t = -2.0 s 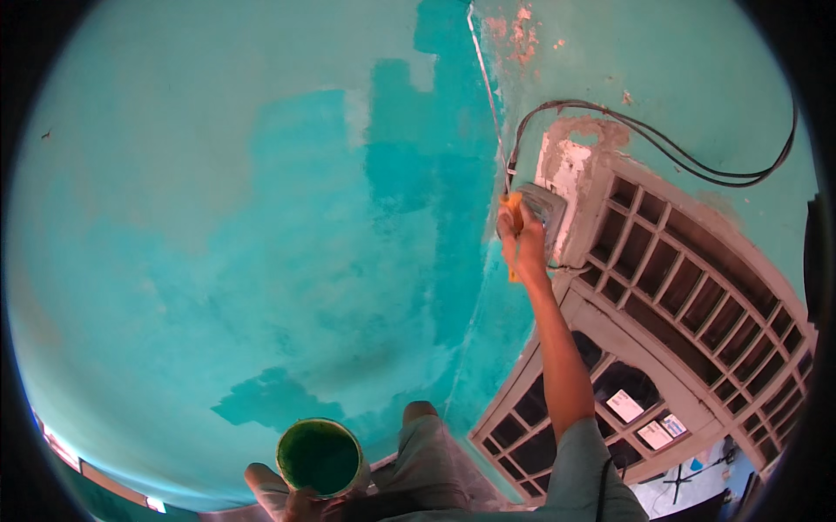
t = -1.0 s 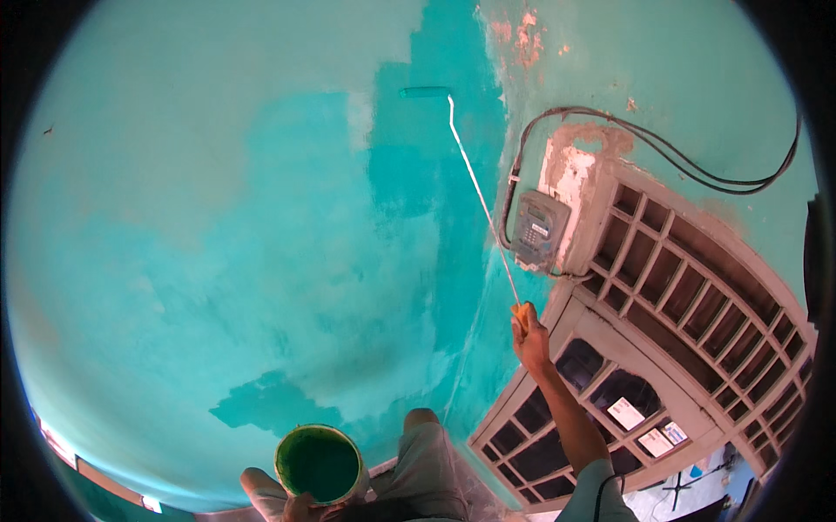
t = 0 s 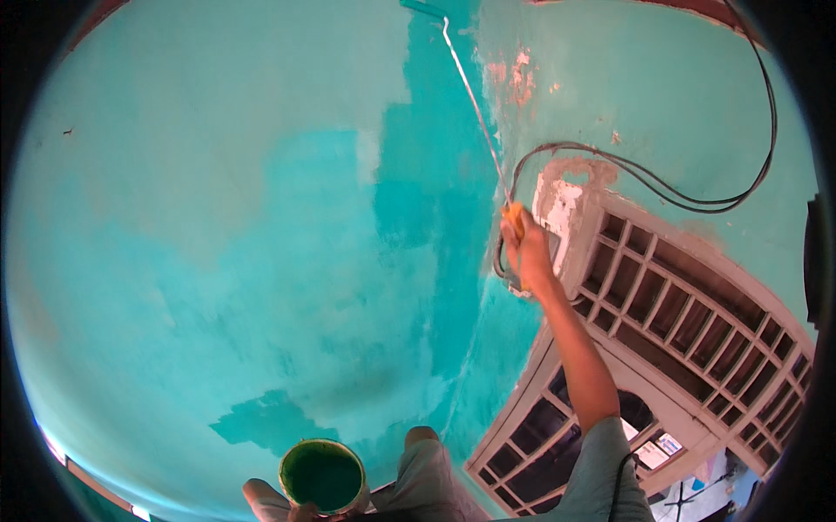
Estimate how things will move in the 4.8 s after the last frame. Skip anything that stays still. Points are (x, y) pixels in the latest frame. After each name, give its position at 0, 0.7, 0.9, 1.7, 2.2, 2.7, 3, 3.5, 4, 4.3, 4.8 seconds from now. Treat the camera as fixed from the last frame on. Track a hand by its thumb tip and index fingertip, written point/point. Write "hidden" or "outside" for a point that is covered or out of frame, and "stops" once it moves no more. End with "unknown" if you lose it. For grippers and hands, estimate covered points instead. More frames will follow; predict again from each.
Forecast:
long paint roller with orange handle: (478, 112) (500, 135) (499, 118) (503, 131) (501, 130) (501, 131) (495, 157) (487, 52) (475, 49) (463, 74) (446, 145)
left hand: (339, 516)/(329, 510) (339, 516)/(332, 506) (338, 518)/(331, 507) (324, 512)/(325, 504) (335, 518)/(328, 516) (335, 517)/(326, 514) (336, 516)/(325, 510) (336, 516)/(327, 509) (316, 511)/(319, 503) stops
right hand: (506, 223)/(508, 211) (519, 246)/(526, 238) (522, 228)/(529, 220) (528, 237)/(532, 227) (528, 235)/(536, 228) (528, 240)/(537, 232) (523, 268)/(530, 255) (518, 146)/(526, 140) (504, 142)/(509, 134) (493, 182)/(497, 174) (468, 269)/(477, 251)

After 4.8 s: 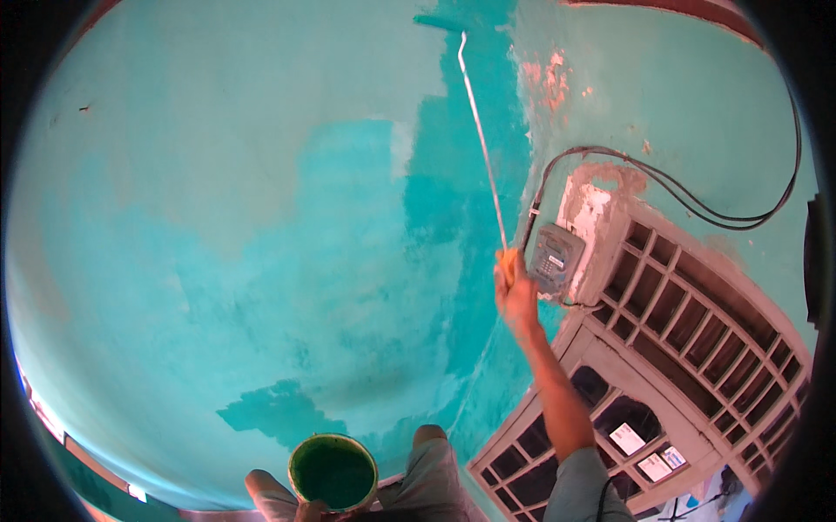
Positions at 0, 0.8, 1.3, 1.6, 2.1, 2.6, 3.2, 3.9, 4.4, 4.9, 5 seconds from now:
long paint roller with orange handle: (482, 141) (460, 231) (449, 315) (446, 273) (444, 288) (429, 331) (406, 275) (401, 301) (387, 273) (386, 308) (372, 266)
left hand: (322, 506)/(320, 499) (309, 503)/(319, 500) (324, 514)/(323, 505) (331, 509)/(326, 492) (333, 510)/(336, 501) (333, 515)/(333, 504) (334, 507)/(337, 493) (335, 509)/(334, 499) (332, 510)/(334, 494) stops
right hand: (497, 269)/(507, 251) (474, 361)/(492, 343) (471, 424)/(480, 418) (465, 388)/(478, 385) (464, 401)/(478, 397) (454, 434)/(465, 433) (426, 399)/(441, 397) (425, 420)/(437, 417) (410, 403)/(423, 399) (414, 428)/(427, 422) (400, 397)/(412, 392)

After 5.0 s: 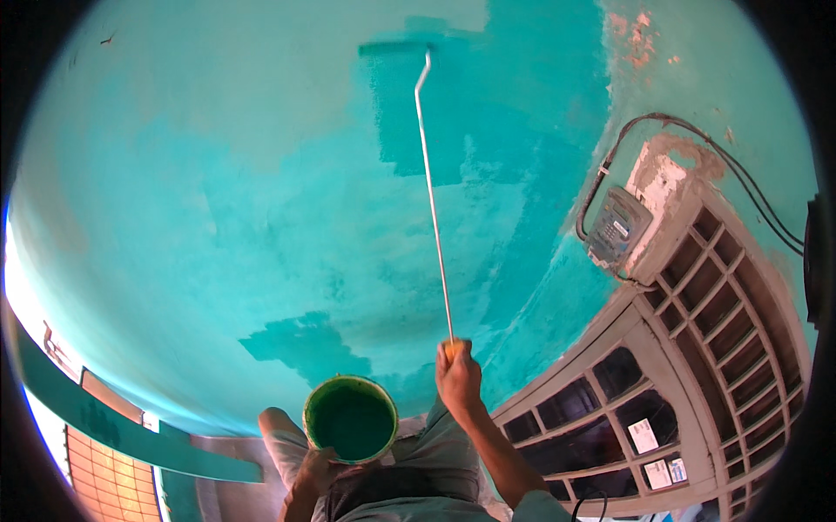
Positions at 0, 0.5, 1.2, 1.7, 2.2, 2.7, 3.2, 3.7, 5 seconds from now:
long paint roller with orange handle: (431, 198) (432, 283) (413, 271) (422, 290) (478, 309) (482, 285) (513, 155) (500, 112) (396, 230)
left hand: (339, 452)/(347, 438) (350, 464)/(354, 450) (347, 459)/(353, 442) (345, 463)/(353, 445) (342, 458)/(347, 450) (346, 465)/(348, 456) (331, 452)/(341, 440) (330, 444)/(342, 445) (349, 444)/(355, 436)
right hand: (440, 349)/(454, 345) (449, 410)/(462, 404) (433, 404)/(449, 396) (456, 415)/(468, 406) (486, 422)/(495, 418) (489, 400)/(500, 396) (513, 291)/(527, 289) (495, 255)/(511, 254) (458, 375)/(472, 389)

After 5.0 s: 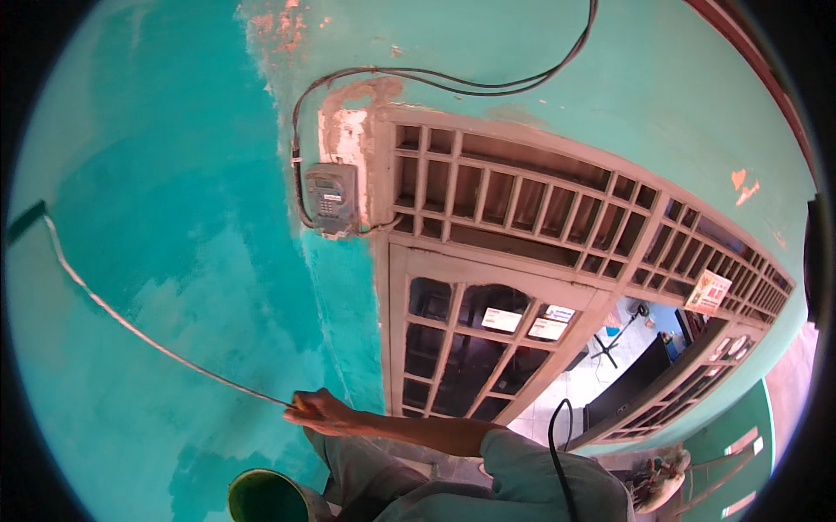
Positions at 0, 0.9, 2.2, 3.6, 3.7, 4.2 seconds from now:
long paint roller with orange handle: (154, 345) hidden (350, 409) (345, 438) (345, 444) (268, 438)
small paint bucket: (274, 501) (278, 509) (282, 509) (279, 505) (276, 505) (210, 504)
left hand: outside/(298, 516) outside outside outside/(298, 521) outside/(292, 521) outside
right hand: (287, 415)/(308, 415) outside/(148, 491) (452, 301)/(440, 275) (431, 348)/(415, 324) (440, 349)/(426, 330) (391, 366)/(384, 349)

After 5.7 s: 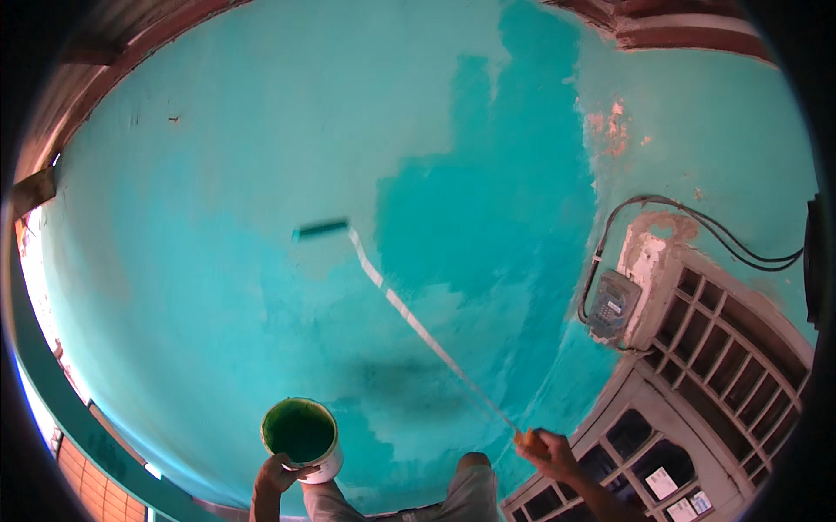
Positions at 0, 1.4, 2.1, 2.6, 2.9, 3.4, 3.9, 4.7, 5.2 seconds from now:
long paint roller with orange handle: (425, 335) (523, 96) (536, 209) (536, 122) (532, 130) (525, 150) (513, 220) (504, 245) (497, 307)
small paint bucket: (303, 437) (279, 443) stops
left hand: (309, 470)/(300, 465) (286, 472)/(280, 456) (283, 468)/(283, 458) (288, 474)/(285, 459) (289, 473)/(284, 456) (283, 472)/(281, 457) (283, 469)/(280, 456) (276, 466)/(278, 456) (288, 470)/(280, 467)
right hand: (520, 451)/(524, 438) (543, 213)/(552, 198) (538, 345)/(549, 327) (559, 237)/(569, 222) (550, 243)/(559, 232) (537, 271)/(544, 258) (521, 356)/(540, 333) (516, 381)/(537, 357) (518, 430)/(537, 408)

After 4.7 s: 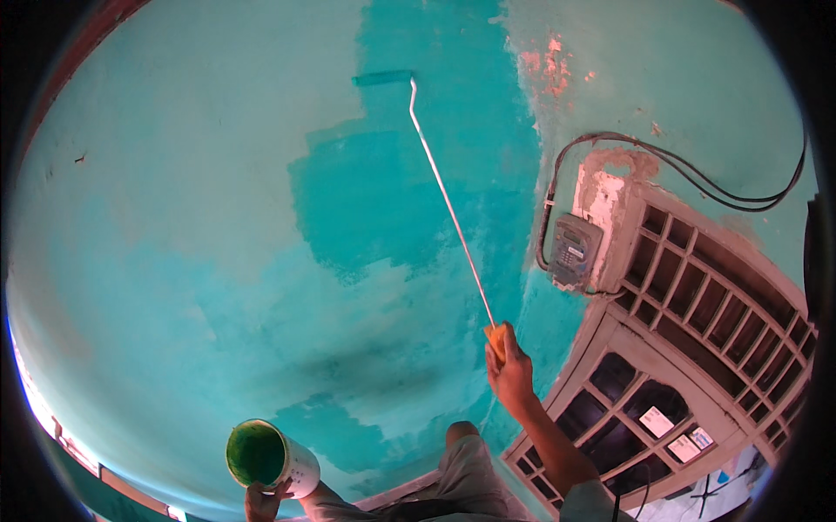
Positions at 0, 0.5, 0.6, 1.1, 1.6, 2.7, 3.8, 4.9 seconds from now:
long paint roller with orange handle: (449, 206) (453, 275) (450, 249) (410, 191) (400, 87) (406, 57) (462, 148) (475, 178)
right hand: (487, 353)/(507, 325) (500, 402)/(516, 377) (501, 385)/(517, 358) (445, 335)/(464, 309) (434, 229)/(454, 204) (444, 190)/(459, 172) (488, 288)/(491, 273) (497, 314)/(504, 298)

